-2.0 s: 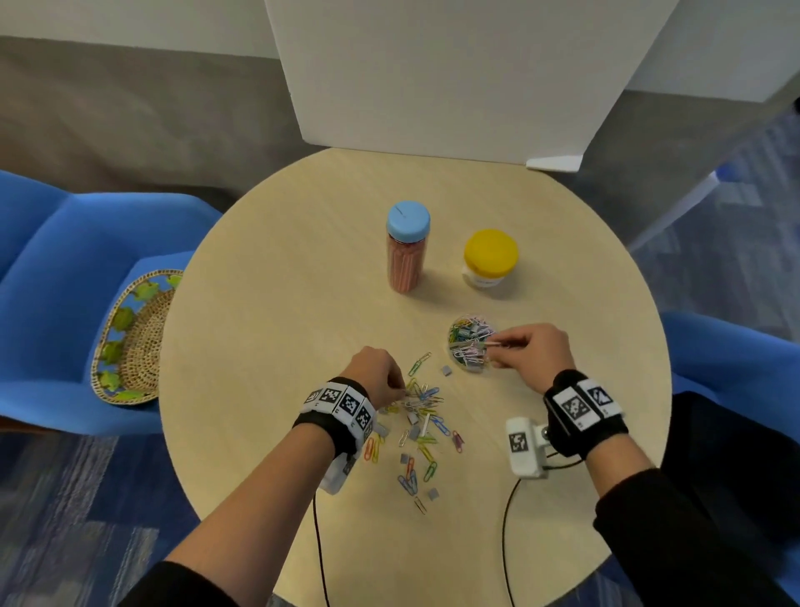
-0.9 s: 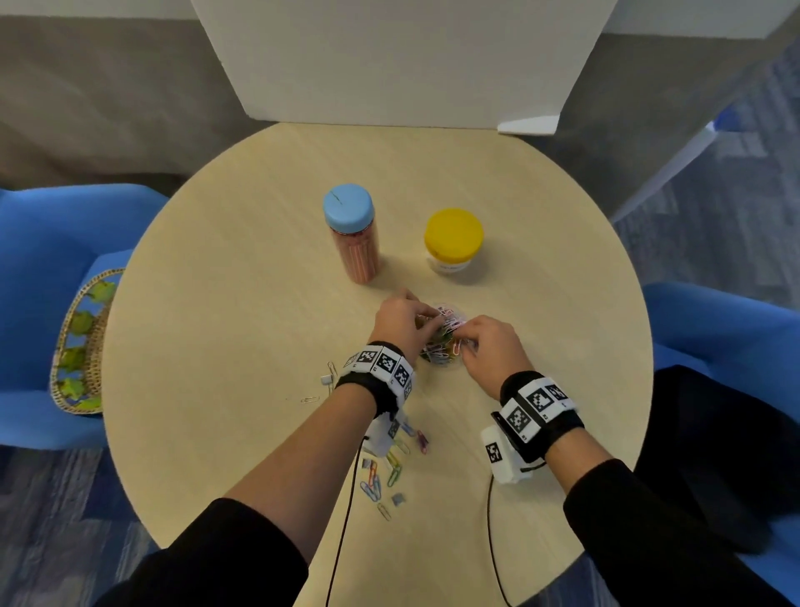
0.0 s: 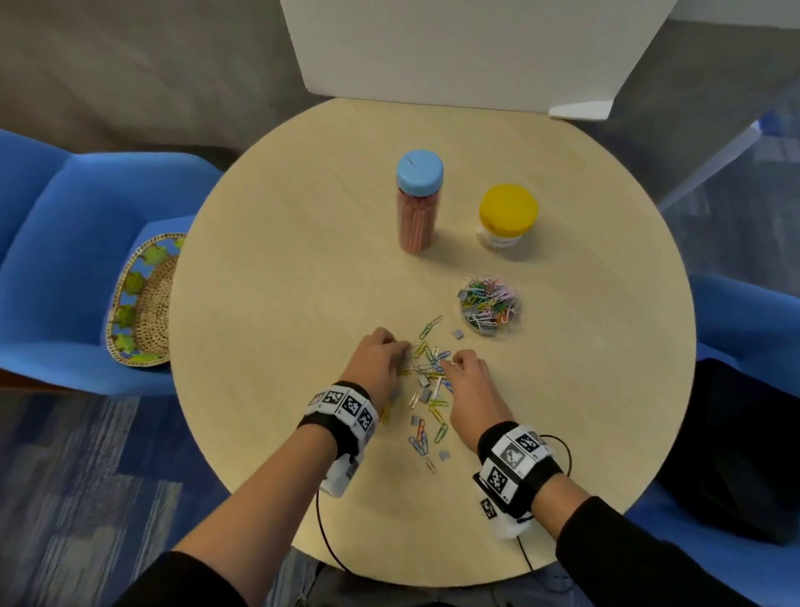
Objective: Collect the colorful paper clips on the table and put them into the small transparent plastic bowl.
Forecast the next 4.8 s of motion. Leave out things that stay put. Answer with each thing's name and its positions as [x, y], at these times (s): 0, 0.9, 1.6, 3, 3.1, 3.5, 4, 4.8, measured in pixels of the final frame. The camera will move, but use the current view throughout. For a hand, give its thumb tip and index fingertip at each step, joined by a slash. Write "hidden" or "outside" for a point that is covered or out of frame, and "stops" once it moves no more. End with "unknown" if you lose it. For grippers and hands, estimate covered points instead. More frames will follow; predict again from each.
colorful paper clips: [428, 382] [417, 401] [413, 385] [490, 300] [487, 301] [488, 300] [493, 303] [437, 391]
left hand: [396, 361]/[407, 344] [429, 423]/[393, 342] [413, 363]/[413, 357] [464, 281]/[462, 258] [464, 282]/[462, 267] [470, 288]/[475, 277] [473, 296]/[483, 270] [433, 408]/[422, 338]
right hand: [466, 396]/[442, 358] [453, 395]/[433, 377] [433, 389]/[436, 379] [512, 307]/[507, 291] [514, 308]/[506, 294] [507, 301]/[505, 299] [543, 322]/[520, 283] [513, 353]/[505, 355]

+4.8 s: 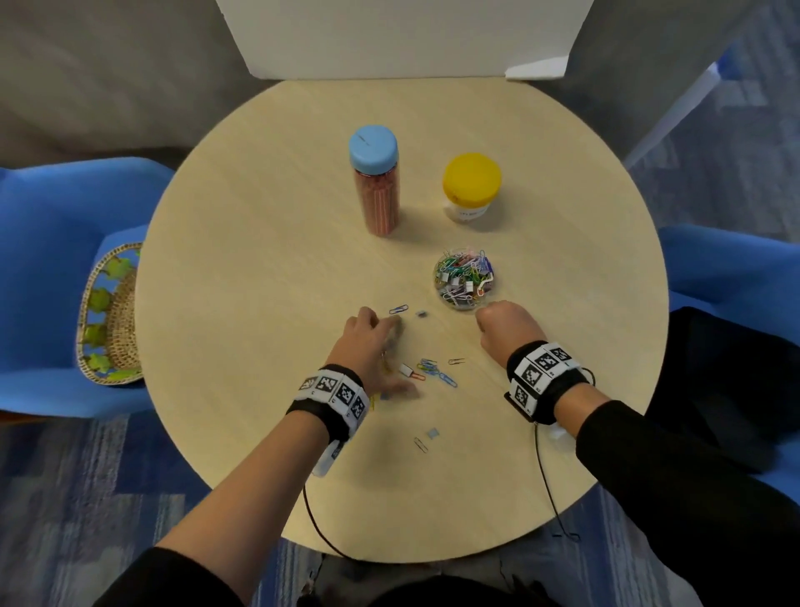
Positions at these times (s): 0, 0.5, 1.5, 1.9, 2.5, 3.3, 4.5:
colorful paper clips: [419, 372] [432, 366] [401, 344] [389, 385] [389, 385] [396, 371] [384, 370]
left hand: [416, 389]/[398, 321] [422, 369]/[425, 342] [388, 268]/[388, 266] [460, 261]/[460, 256] [422, 255]/[423, 247] [394, 391]/[402, 347] [372, 391]/[362, 349]
right hand: [491, 324]/[483, 328] [468, 274]/[459, 266] [412, 345]/[411, 309] [448, 389]/[439, 371] [452, 347]/[450, 345] [465, 278]/[466, 266] [408, 388]/[423, 342]

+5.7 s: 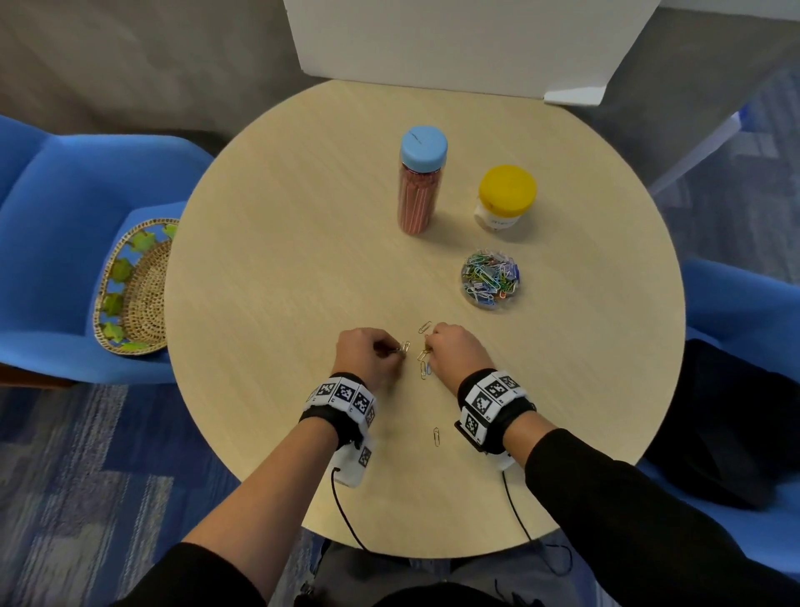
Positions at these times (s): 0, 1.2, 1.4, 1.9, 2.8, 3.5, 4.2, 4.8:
colorful paper clips: [416, 354] [514, 268] [511, 267] [426, 375] [426, 375] [448, 385] [432, 374] [428, 384]
left hand: [400, 353]/[399, 350] [494, 288]/[493, 283] [486, 285]/[486, 280] [387, 333]/[391, 315] [436, 409]/[419, 349] [439, 394]/[438, 384] [427, 374]/[431, 371] [401, 362]/[399, 361]
right hand: [434, 346]/[428, 343] [512, 275]/[510, 265] [513, 267]/[506, 265] [464, 358]/[449, 339] [443, 457]/[453, 404] [467, 414]/[473, 397] [422, 403]/[441, 364] [452, 382]/[445, 384]

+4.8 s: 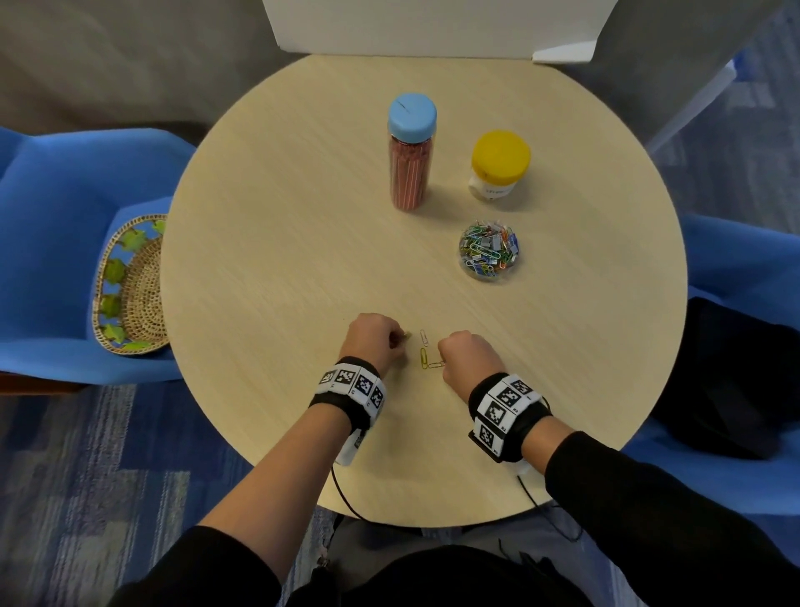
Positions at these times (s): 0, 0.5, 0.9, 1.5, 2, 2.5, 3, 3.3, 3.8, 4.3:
colorful paper clips: [426, 355] [426, 355] [426, 355] [426, 355] [436, 375] [442, 379] [436, 377] [443, 378] [475, 303] [508, 227]
left hand: [405, 340]/[403, 339] [409, 338]/[404, 328] [466, 232]/[463, 226] [471, 228]/[471, 217] [426, 384]/[426, 328] [420, 358]/[415, 354] [420, 352]/[410, 345] [415, 338]/[410, 335] [457, 258]/[450, 263] [488, 236]/[483, 235]
right hand: [457, 356]/[451, 358] [498, 265]/[499, 257] [518, 233]/[516, 227] [498, 338]/[478, 321] [457, 388]/[431, 365] [440, 390]/[439, 360] [438, 378]/[444, 376] [448, 378]/[448, 380] [495, 329]/[486, 323] [515, 231]/[517, 226]

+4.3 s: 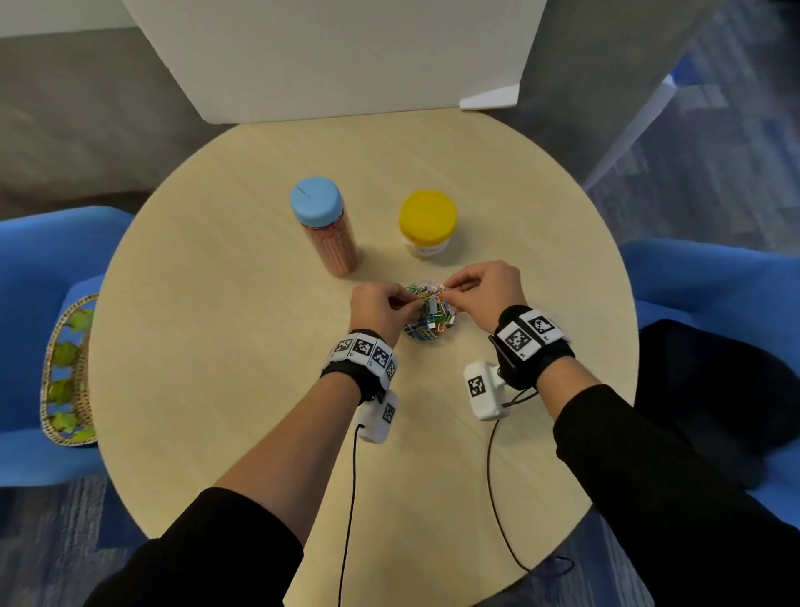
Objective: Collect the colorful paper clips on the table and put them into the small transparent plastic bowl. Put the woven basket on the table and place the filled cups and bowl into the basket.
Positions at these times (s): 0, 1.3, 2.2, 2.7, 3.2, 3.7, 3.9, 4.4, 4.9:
woven basket with green leaves: [80, 370] [80, 370] outside outside [221, 364] [403, 443] [413, 444] [404, 437] [404, 437]
left hand: [421, 301]/[416, 300] [101, 338]/[106, 336] unknown
right hand: [446, 295]/[448, 289] [251, 369]/[263, 308] unknown

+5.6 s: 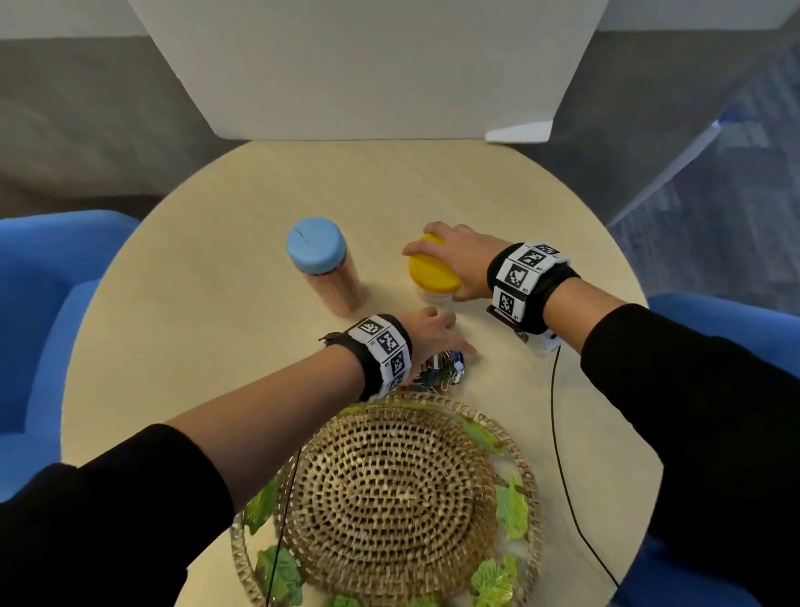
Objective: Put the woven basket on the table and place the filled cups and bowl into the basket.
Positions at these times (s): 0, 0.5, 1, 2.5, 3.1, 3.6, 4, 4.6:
small transparent plastic bowl: [439, 368] [432, 356] [404, 416] [362, 515] stops
short jar with yellow lid: [435, 269] [446, 270] [446, 271] [443, 482] [443, 495] stops
tall blue-lidded jar of red straws: [328, 268] [328, 268] [328, 268] [330, 268] [305, 250] [334, 472] [385, 576] [388, 570]
left hand: [401, 380]/[471, 348] [397, 382]/[456, 338] [377, 463]/[432, 378] [345, 312]/[296, 232] [322, 257]/[288, 212] [309, 495]/[299, 409] outside/[341, 571] [345, 589]/[326, 534]
right hand: [458, 302]/[408, 251] [461, 304]/[425, 249] [454, 309]/[423, 251] [443, 537]/[412, 434] [411, 421]/[413, 362] [327, 551]/[320, 443] outside/[377, 554] [399, 564]/[422, 546]

